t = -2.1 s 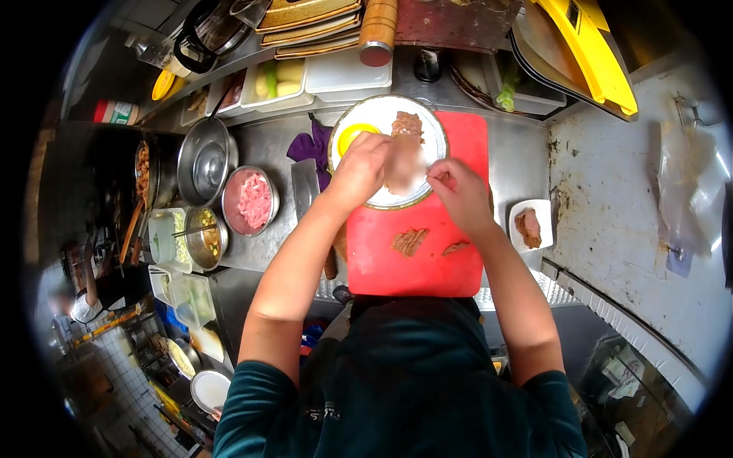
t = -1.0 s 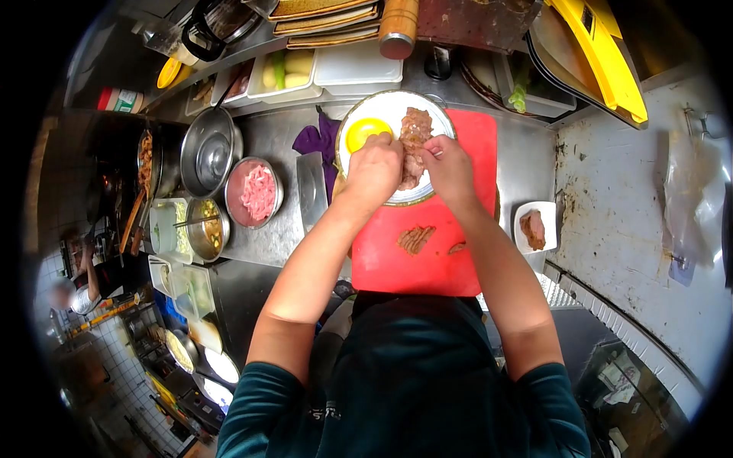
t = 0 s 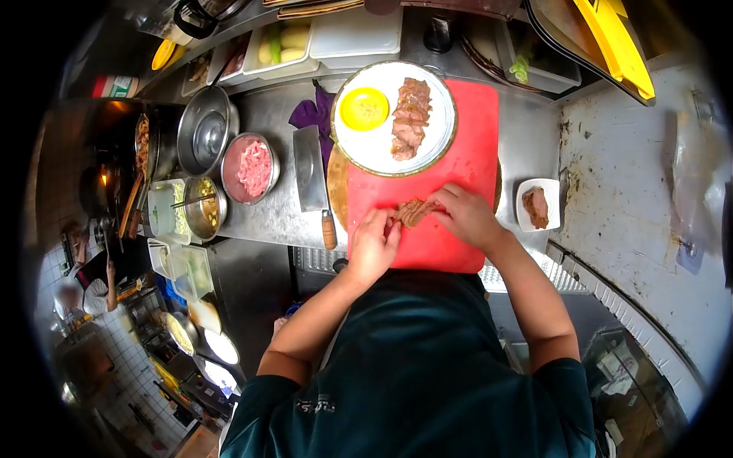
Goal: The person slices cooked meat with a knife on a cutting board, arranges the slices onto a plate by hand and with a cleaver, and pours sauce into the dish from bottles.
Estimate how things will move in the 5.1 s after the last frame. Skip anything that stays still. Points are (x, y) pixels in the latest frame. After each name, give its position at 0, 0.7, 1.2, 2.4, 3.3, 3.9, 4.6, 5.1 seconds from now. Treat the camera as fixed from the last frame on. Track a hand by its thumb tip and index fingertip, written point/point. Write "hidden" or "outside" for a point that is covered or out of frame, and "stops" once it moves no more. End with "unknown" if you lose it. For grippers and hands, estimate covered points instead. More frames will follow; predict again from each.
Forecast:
left hand: (396, 224)/(393, 212) (400, 218)/(397, 214) (391, 211)/(388, 206) (404, 125)/(403, 123) (394, 138)/(392, 132) (397, 180)/(391, 176) (409, 222)/(404, 216) (414, 225)/(410, 220)
right hand: (437, 214)/(433, 200) (429, 226)/(420, 213) (456, 216)/(449, 204) (441, 218)/(431, 210) (413, 138)/(413, 135) (426, 202)/(426, 192) (443, 216)/(444, 212) (407, 140)/(408, 135)

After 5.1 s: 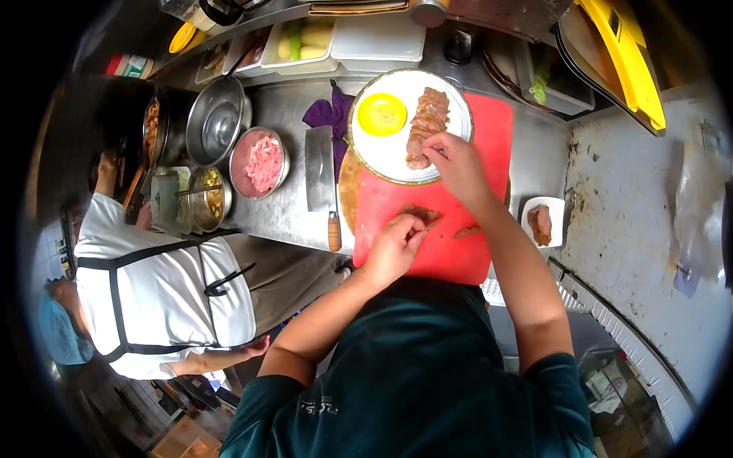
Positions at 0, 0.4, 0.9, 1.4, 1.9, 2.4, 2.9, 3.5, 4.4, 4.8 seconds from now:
thin ragged scrap of cooked meat: (466, 231) (466, 231) (466, 231) (466, 231) (466, 231) (466, 231) (470, 233) (442, 220) (477, 373) hidden
small bunch of cooked meat slices: (421, 214) (420, 214) (419, 214) (415, 208) (412, 161) stops
left hand: (423, 234)/(420, 229) (414, 174)/(413, 172) (408, 172)/(403, 168) (403, 214)/(399, 209) (403, 173)/(401, 171) (409, 176)/(401, 169) (415, 206)/(408, 199) (433, 222)/(433, 214) (380, 221)/(382, 214) (397, 228)/(399, 222)
right hand: (423, 150)/(425, 144) (444, 149)/(445, 142) (432, 223)/(434, 210) (436, 210)/(434, 200) (421, 162)/(427, 159) (471, 183)/(473, 175) (476, 238)/(474, 231) (453, 227)/(451, 217) (503, 365)/(504, 360) outside

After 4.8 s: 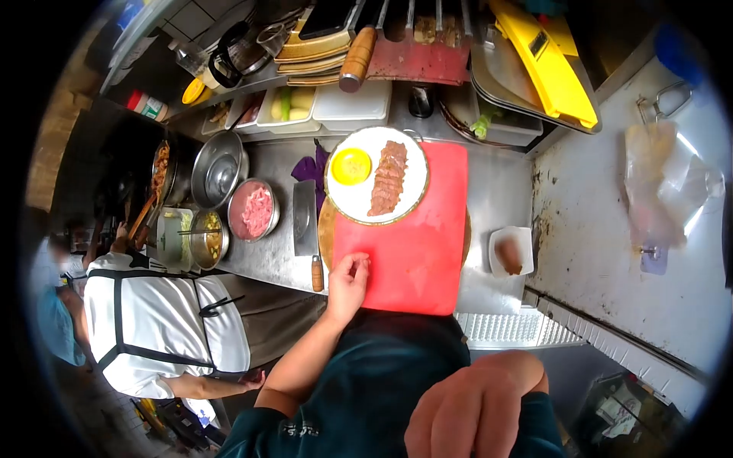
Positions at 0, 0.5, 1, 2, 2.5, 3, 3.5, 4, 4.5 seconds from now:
cleaver with wooden handle: (307, 230) (307, 230) (307, 230) (307, 230) (307, 230) (302, 225) (275, 248) (408, 295) (364, 288)
chunk of cooked meat: (508, 255) (508, 255) (508, 255) (508, 255) (508, 255) (505, 249) (514, 246) (495, 257) (474, 262)
left hand: (364, 262)/(366, 258) (353, 217)/(353, 193) (367, 210)/(366, 176) (372, 198)/(371, 165) (305, 248)/(296, 222) (319, 265)/(307, 242) (303, 300)/(285, 278) (375, 339)/(381, 317) (340, 333)/(343, 310)
right hand: outside (430, 210)/(407, 194) (417, 175)/(409, 180) (416, 155)/(410, 160) (508, 226)/(518, 212) (499, 257)/(512, 247) (506, 258)/(524, 240) (480, 274)/(509, 244) (479, 282)/(484, 242)

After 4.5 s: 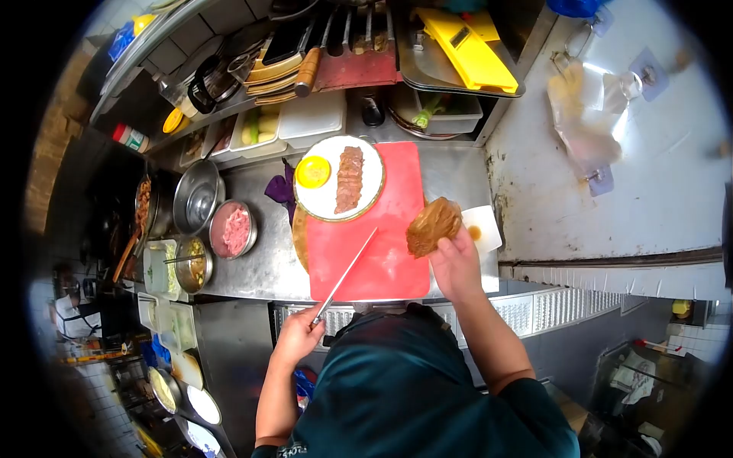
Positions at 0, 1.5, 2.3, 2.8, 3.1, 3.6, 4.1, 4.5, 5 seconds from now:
cleaver with wooden handle: (341, 279) (331, 277) (331, 274) (336, 273) (343, 275) (348, 262) (352, 266) (354, 264) (355, 259)
chunk of cooked meat: (433, 227) (391, 238) (379, 241) (372, 250) (359, 238) (331, 218) stops
left hand: (323, 324)/(324, 302) (308, 317)/(312, 295) (310, 318)/(314, 297) (317, 319)/(318, 296) (324, 318)/(323, 293) (321, 316)/(331, 282) (327, 322)/(343, 289) (329, 321)/(345, 287) (332, 315)/(347, 276)
right hand: (439, 239)/(437, 207) (396, 262)/(410, 218) (411, 242)/(397, 214) (392, 258)/(393, 239) (392, 258)/(388, 240) (385, 250)/(381, 238) (377, 249)/(373, 240) stops

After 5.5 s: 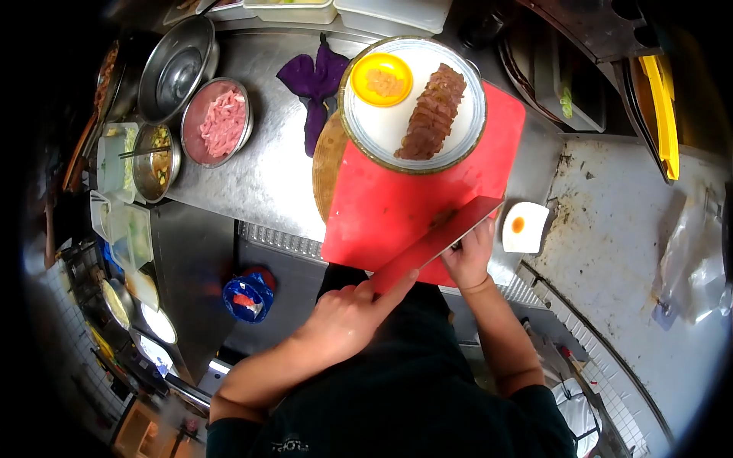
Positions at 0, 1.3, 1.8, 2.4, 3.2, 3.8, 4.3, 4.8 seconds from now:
cleaver with wooden handle: (425, 252) (419, 264) (423, 258) (437, 234) (429, 259) (421, 257) (439, 244) (432, 257)
left hand: (365, 310)/(409, 270) (353, 328)/(395, 291) (364, 316)/(406, 277) (381, 285)/(420, 248) (368, 321)/(410, 284) (355, 321)/(397, 283) (376, 300)/(414, 263) (371, 319)/(414, 282)

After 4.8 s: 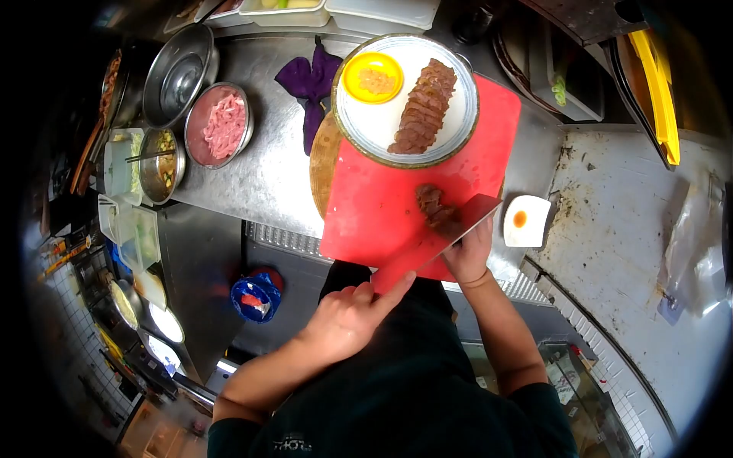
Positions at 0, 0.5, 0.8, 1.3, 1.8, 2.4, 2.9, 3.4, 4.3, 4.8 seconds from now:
cleaver with wooden handle: (426, 250) (419, 250) (445, 220) (420, 258) (426, 250) (447, 210) (422, 258) (432, 247) (444, 226) (429, 257)
left hand: (366, 312)/(407, 274) (354, 312)/(397, 273) (391, 272)/(429, 234) (358, 320)/(400, 282) (367, 307)/(410, 268) (387, 272)/(423, 230) (359, 320)/(401, 282) (373, 303)/(415, 266) (380, 279)/(418, 243) (367, 316)/(409, 280)

